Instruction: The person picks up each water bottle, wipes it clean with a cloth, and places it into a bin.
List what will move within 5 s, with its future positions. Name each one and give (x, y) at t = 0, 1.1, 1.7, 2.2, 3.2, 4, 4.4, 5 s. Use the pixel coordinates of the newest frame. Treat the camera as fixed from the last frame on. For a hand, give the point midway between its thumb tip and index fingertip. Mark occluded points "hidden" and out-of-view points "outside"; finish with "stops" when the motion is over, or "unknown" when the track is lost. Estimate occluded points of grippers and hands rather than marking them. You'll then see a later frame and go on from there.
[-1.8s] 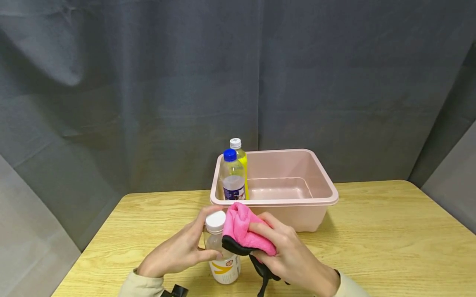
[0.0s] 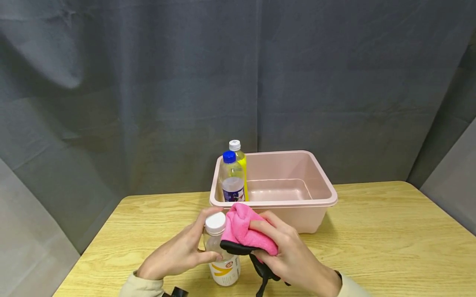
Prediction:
pink cloth with black trim: (248, 234) (251, 253) (252, 261) (249, 232) (251, 272) (252, 240) (250, 233) (250, 232)
right hand: (256, 235) (260, 259) (260, 260) (256, 232) (260, 274) (257, 241) (257, 233) (256, 234)

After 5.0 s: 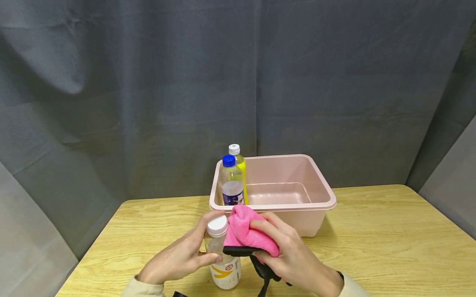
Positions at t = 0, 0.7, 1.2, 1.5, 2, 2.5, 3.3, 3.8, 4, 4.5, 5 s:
pink cloth with black trim: (250, 235) (261, 222) (249, 238) (250, 251) (251, 274) (252, 233) (252, 243) (252, 275) (252, 272) (253, 235) (249, 235)
right hand: (256, 237) (269, 224) (256, 242) (258, 257) (258, 274) (258, 234) (259, 250) (261, 279) (259, 273) (258, 235) (254, 235)

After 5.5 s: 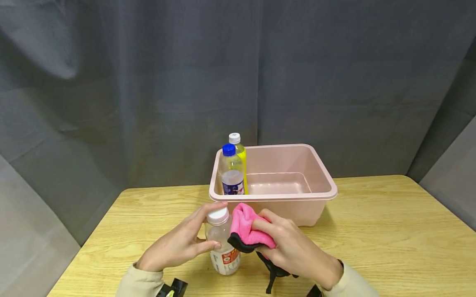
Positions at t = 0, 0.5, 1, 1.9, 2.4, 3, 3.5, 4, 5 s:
pink cloth with black trim: (251, 230) (250, 261) (252, 248) (250, 227) (252, 241) (252, 261) (253, 235) (250, 225) (253, 256)
right hand: (259, 238) (266, 265) (259, 249) (257, 232) (261, 249) (265, 265) (257, 235) (256, 227) (263, 258)

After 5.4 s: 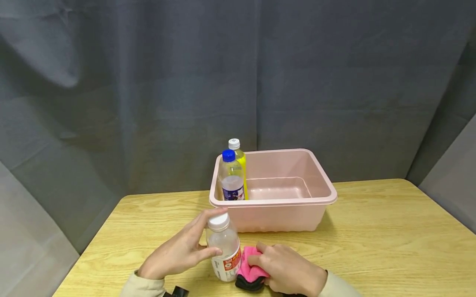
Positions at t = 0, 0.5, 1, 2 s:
pink cloth with black trim: (252, 268) (254, 238) (251, 230) (260, 219)
right hand: (266, 270) (259, 239) (259, 232) (267, 222)

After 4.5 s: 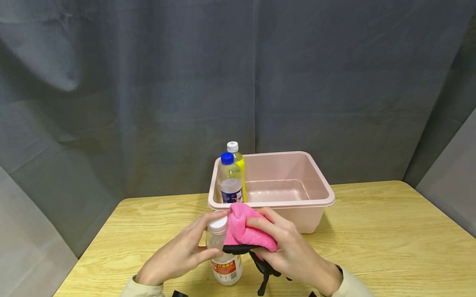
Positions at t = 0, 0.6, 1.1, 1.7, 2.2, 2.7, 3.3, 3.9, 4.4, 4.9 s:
pink cloth with black trim: (249, 233) (253, 265) (254, 265) (251, 231) (249, 234) (253, 266) (254, 247) (250, 232) (253, 253) (254, 263)
right hand: (254, 234) (264, 266) (265, 265) (254, 230) (255, 235) (266, 267) (261, 248) (256, 232) (262, 257) (264, 262)

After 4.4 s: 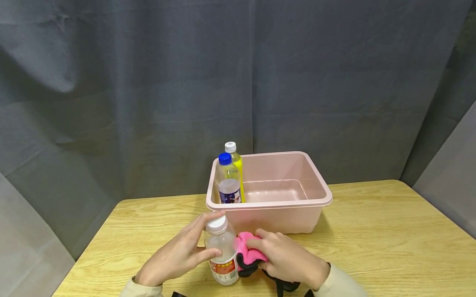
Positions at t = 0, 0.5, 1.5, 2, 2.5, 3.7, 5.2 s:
pink cloth with black trim: (251, 253) (252, 263) (247, 235) (250, 271) (251, 250) (300, 247) (335, 264)
right hand: (260, 257) (262, 262) (254, 237) (265, 272) (259, 251) (303, 246) (327, 197)

